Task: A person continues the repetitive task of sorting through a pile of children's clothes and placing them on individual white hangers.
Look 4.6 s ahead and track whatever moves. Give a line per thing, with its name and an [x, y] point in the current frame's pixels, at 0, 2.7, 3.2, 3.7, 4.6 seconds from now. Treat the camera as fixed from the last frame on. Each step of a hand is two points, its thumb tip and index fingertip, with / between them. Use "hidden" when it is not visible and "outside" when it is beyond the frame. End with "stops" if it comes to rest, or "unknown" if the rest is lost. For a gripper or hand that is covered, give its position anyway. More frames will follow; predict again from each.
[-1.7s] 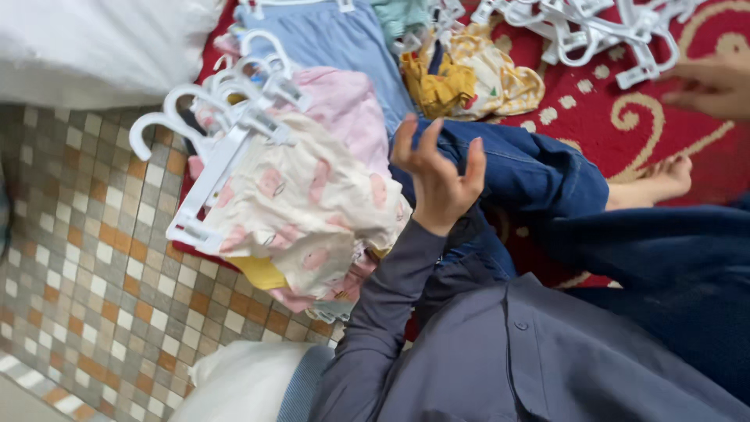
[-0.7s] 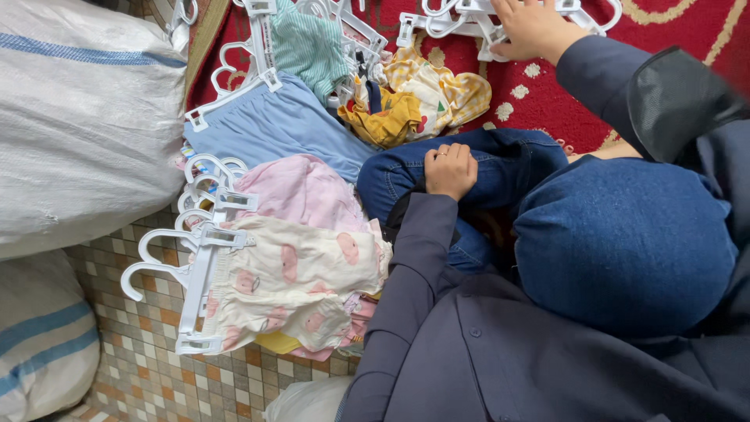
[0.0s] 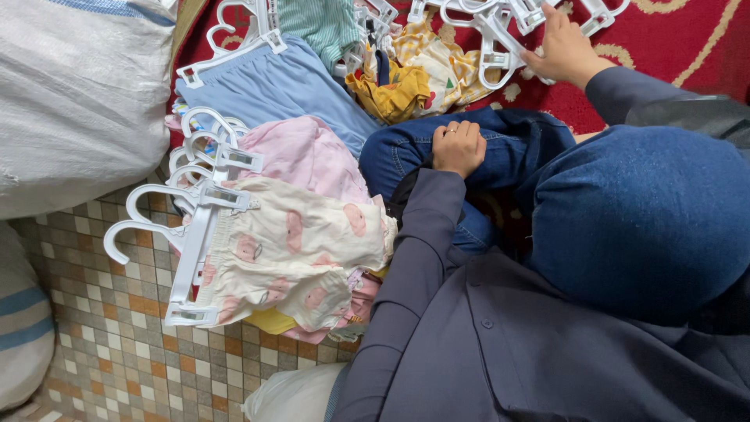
yellow shorts with navy waistband: [390, 91] [411, 171] [419, 172] [411, 140] [348, 192]
white plastic clip hanger: hidden hidden hidden [504, 44] [501, 108]
left hand: [478, 135]/[474, 138] [409, 160]/[388, 146] [406, 131]/[391, 115] [398, 117]/[378, 94] [338, 194]/[318, 177]

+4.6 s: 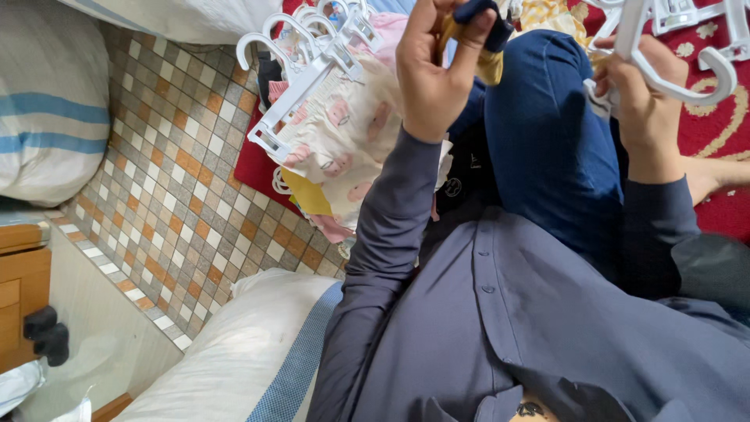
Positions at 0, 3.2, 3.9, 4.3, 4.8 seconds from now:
yellow shorts with navy waistband: [483, 41] [566, 202] [560, 204] [554, 221] [542, 213]
white plastic clip hanger: [639, 47] [568, 141] [547, 145] [590, 126] [615, 124]
left hand: [487, 22]/[475, 2] [548, 112]/[536, 110] [500, 153]/[495, 154] [499, 158]/[495, 156] [520, 142]/[516, 144]
right hand: [614, 59]/[594, 48] outside [547, 146]/[590, 104] [607, 118]/[629, 114] [638, 119]/[670, 105]

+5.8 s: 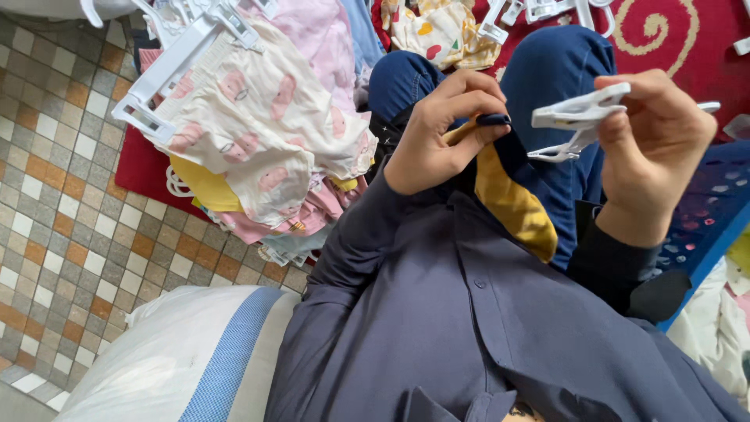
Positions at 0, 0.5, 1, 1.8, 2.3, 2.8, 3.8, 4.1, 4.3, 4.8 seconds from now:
yellow shorts with navy waistband: [512, 193] [526, 191] [499, 103] [517, 68] [580, 78] [643, 87] [511, 87] [468, 85] [502, 97] [461, 60]
white plastic clip hanger: [580, 123] [584, 132] [587, 61] [593, 16] [617, 1] outside [538, 52] [511, 54] [515, 66] [524, 55]
left hand: [506, 125]/[504, 123] [540, 130]/[546, 123] [539, 50]/[543, 45] [562, 62]/[577, 1] [511, 42]/outside [502, 50]/[505, 24] [498, 75]/[501, 32] [492, 82]/[483, 44] [475, 73]/[477, 66] [461, 66]/[463, 57]
right hand: [607, 111]/[602, 81] [619, 119]/[618, 102] [621, 46]/[613, 37] [618, 5]/[594, 4] unknown

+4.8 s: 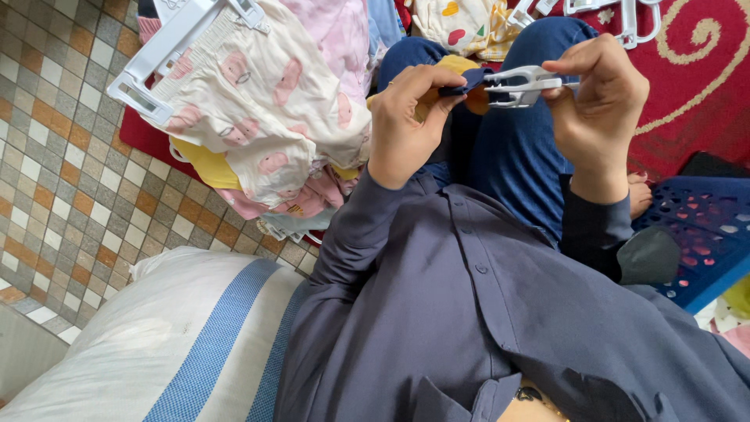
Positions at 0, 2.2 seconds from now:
yellow shorts with navy waistband: [462, 84] [586, 86]
white plastic clip hanger: [530, 86] [569, 16]
left hand: [460, 92]/[461, 86] [447, 67]/[445, 56]
right hand: [551, 77]/[550, 71] outside

